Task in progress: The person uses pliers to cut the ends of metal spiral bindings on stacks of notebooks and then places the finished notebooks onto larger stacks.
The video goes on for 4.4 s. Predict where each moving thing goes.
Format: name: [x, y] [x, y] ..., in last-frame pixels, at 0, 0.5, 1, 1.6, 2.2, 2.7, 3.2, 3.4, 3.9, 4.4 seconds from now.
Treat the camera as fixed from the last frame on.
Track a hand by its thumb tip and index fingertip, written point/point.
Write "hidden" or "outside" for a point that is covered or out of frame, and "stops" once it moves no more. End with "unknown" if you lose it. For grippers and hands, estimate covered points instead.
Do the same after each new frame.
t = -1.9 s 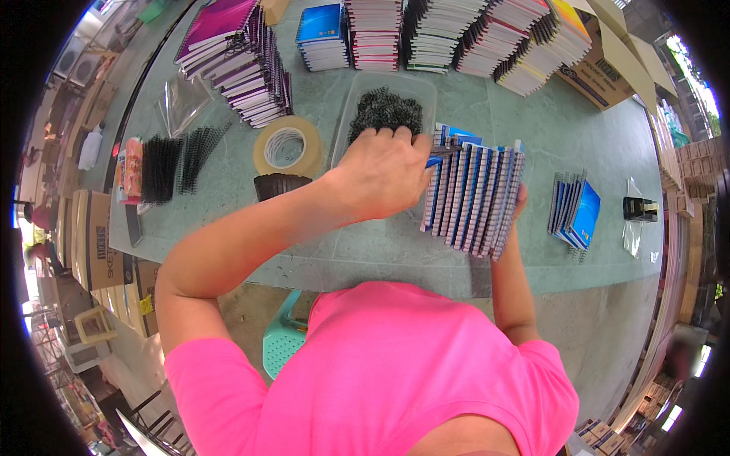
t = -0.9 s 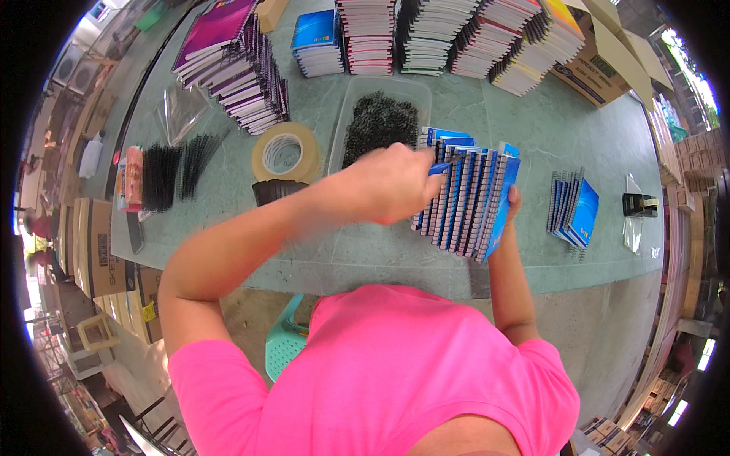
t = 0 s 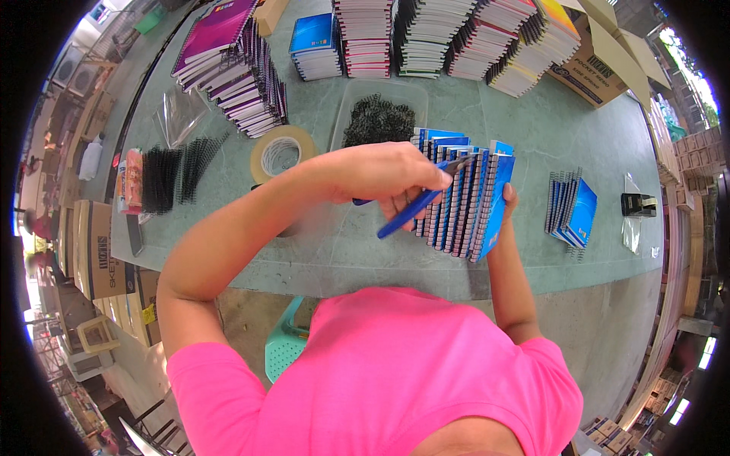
blue-handled pliers: [427, 188] [428, 188] [432, 203] [371, 265] [371, 265] [371, 265] [371, 265] [371, 265] hidden hidden
thick stack of blue spiral notebooks: [465, 197] [461, 197] [468, 208] [443, 304] [423, 281] [511, 223] [503, 214] [499, 205] [494, 207] [500, 213]
left hand: [448, 184]/[428, 203] [445, 183]/[426, 198] [433, 222]/[421, 193] [475, 292]/[482, 264] [420, 271]/[445, 246] [474, 184]/[501, 169] [494, 142]/[507, 176] [497, 138]/[507, 176] [477, 150]/[493, 178] [416, 264]/[413, 233]
right hand: [509, 186]/[470, 165] [502, 187]/[463, 164] [511, 199]/[472, 179] [438, 312]/[419, 278] [492, 299]/[448, 274] [507, 261]/[563, 212] [481, 253]/[534, 212] [473, 233]/[535, 214] [466, 242]/[534, 207] [524, 224]/[506, 198]

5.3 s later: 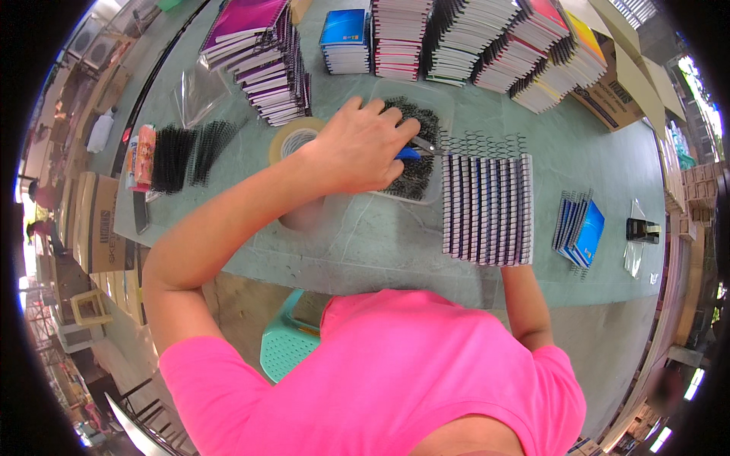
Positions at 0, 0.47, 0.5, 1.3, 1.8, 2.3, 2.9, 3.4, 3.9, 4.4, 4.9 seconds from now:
blue-handled pliers: [405, 150] [399, 148] [399, 149] [388, 146] [395, 143] [401, 140] [404, 139] [409, 135] [409, 143] [407, 138] [417, 135]
thick stack of blue spiral notebooks: [487, 207] [489, 209] [489, 209] [479, 203] [478, 199] [472, 196] [469, 196] [468, 194] [468, 198] [468, 196] [468, 191]
left hand: [391, 161]/[399, 133] [387, 157]/[397, 128] [387, 158]/[396, 128] [373, 157]/[378, 133] [375, 153]/[387, 128] [381, 146]/[395, 121] [382, 148]/[395, 122] [384, 145]/[400, 120] [382, 152]/[395, 131] [382, 144]/[392, 125] [395, 142]/[406, 122]
right hand: [522, 206]/[499, 188] [523, 200]/[496, 183] [523, 200]/[496, 183] [523, 181]/[490, 165] [520, 172]/[487, 159] [519, 172]/[483, 159] [516, 171]/[481, 158] [513, 168]/[478, 158] [514, 170]/[477, 162] [515, 171]/[479, 160] [515, 166]/[480, 156]

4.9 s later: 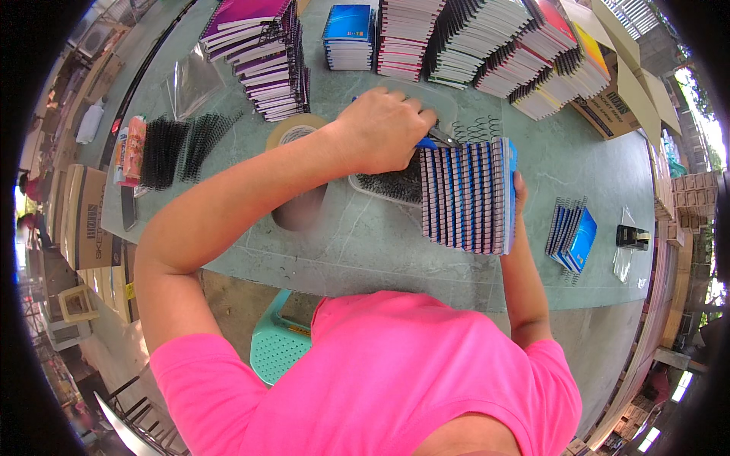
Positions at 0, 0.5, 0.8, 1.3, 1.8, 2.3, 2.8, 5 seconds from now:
blue-handled pliers: [424, 140] [431, 137] [426, 142] [428, 136] [432, 133] [444, 111] [452, 106] [443, 159]
left hand: [400, 145]/[412, 126] [408, 142]/[421, 120] [406, 150]/[412, 126] [405, 144]/[411, 123] [414, 147]/[419, 121] [452, 151]/[462, 130] [464, 145]/[483, 125] [449, 177]/[436, 170]

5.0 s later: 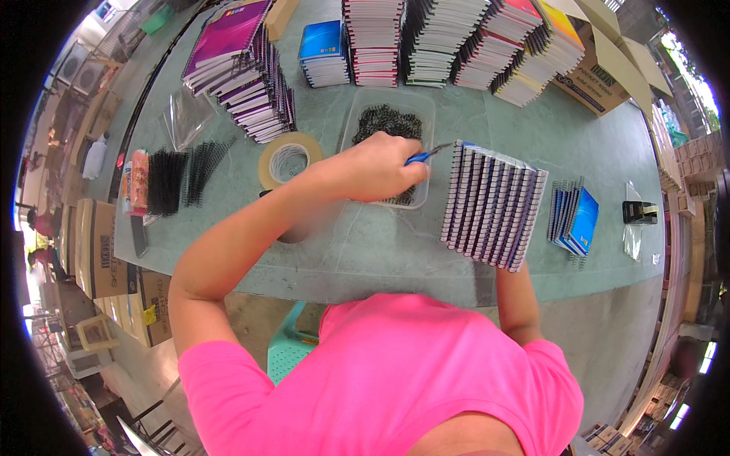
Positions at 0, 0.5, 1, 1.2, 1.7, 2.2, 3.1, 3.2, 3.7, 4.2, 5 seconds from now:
blue-handled pliers: [417, 157] [434, 161] [437, 163] [432, 197] [437, 196] [442, 198] [465, 179] [463, 175] [475, 178] [479, 212] [421, 274]
thick stack of blue spiral notebooks: hidden hidden [482, 203] [482, 208] [480, 208] [482, 208] [479, 213] [478, 210] [482, 214] [492, 225] [513, 229]
left hand: [424, 173]/[413, 168] [430, 170]/[414, 158] [439, 173]/[414, 168] [453, 181]/[445, 201] [459, 180]/[446, 205] [465, 184]/[449, 211] [464, 194]/[443, 183] [462, 187]/[440, 176] [474, 197]/[458, 175] [502, 195]/[490, 229] [426, 282]/[431, 257]

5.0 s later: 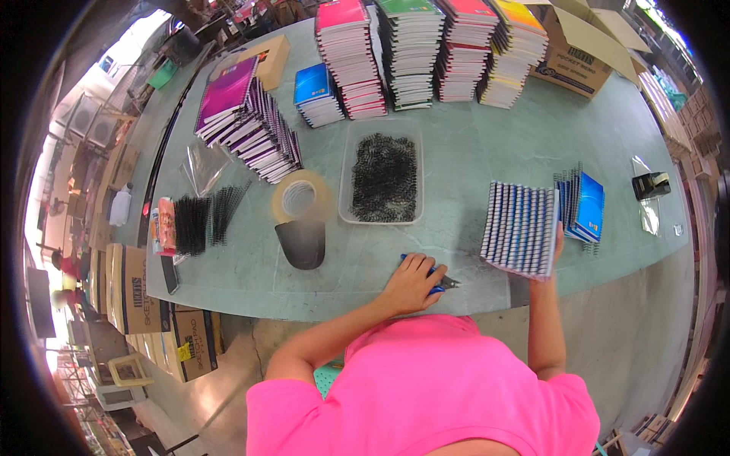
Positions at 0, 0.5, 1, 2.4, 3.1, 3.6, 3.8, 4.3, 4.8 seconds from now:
blue-handled pliers: [433, 284] [427, 269] stops
thick stack of blue spiral notebooks: [520, 228] [375, 136] [334, 132] [325, 122] [299, 66] [306, 65] [307, 66] stops
left hand: [440, 291]/[442, 267] [300, 176]/[334, 154] [288, 165]/[311, 152] [287, 151]/[314, 132] [288, 73]/[285, 94] [298, 62]/[296, 86] [289, 67]/[278, 90] [324, 72]/[295, 68] [553, 199]/[543, 204]
right hand: [555, 226]/[532, 210] [382, 104]/[366, 120] [329, 108]/[326, 119] outside [327, 43]/[328, 24] [328, 45]/[329, 23] [328, 46]/[328, 24] [396, 34]/outside [590, 193]/[587, 205]

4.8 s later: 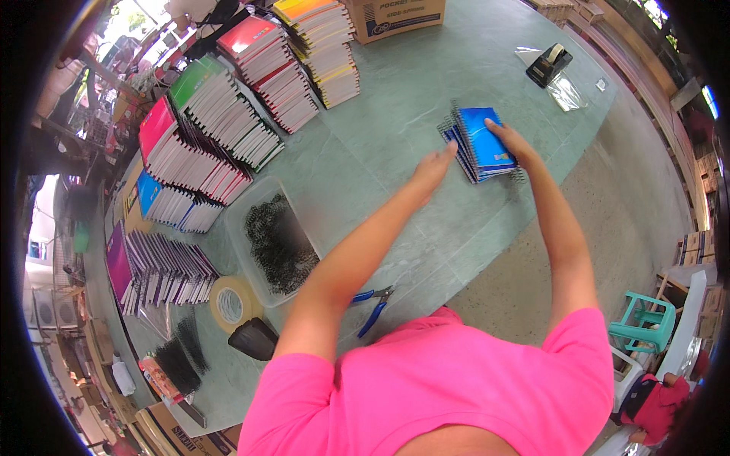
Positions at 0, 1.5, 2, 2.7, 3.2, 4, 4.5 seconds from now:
blue-handled pliers: [374, 306] [374, 306] [376, 300] [234, 264] [235, 259] [239, 261] [233, 257]
thinner stack of blue spiral notebooks: [481, 144] [496, 248] [399, 206] [336, 222] [335, 227] [327, 229] [325, 228]
left hand: [451, 151]/[446, 159] [472, 289]/[475, 228] [373, 318]/[373, 283] [254, 268]/[242, 243] [253, 261]/[240, 236] stops
right hand: [486, 119]/[493, 129] [474, 279]/[501, 242] [445, 180]/[393, 182] [364, 171]/[336, 190] [355, 181]/[334, 196] [341, 185]/[328, 199] [339, 185]/[326, 199]

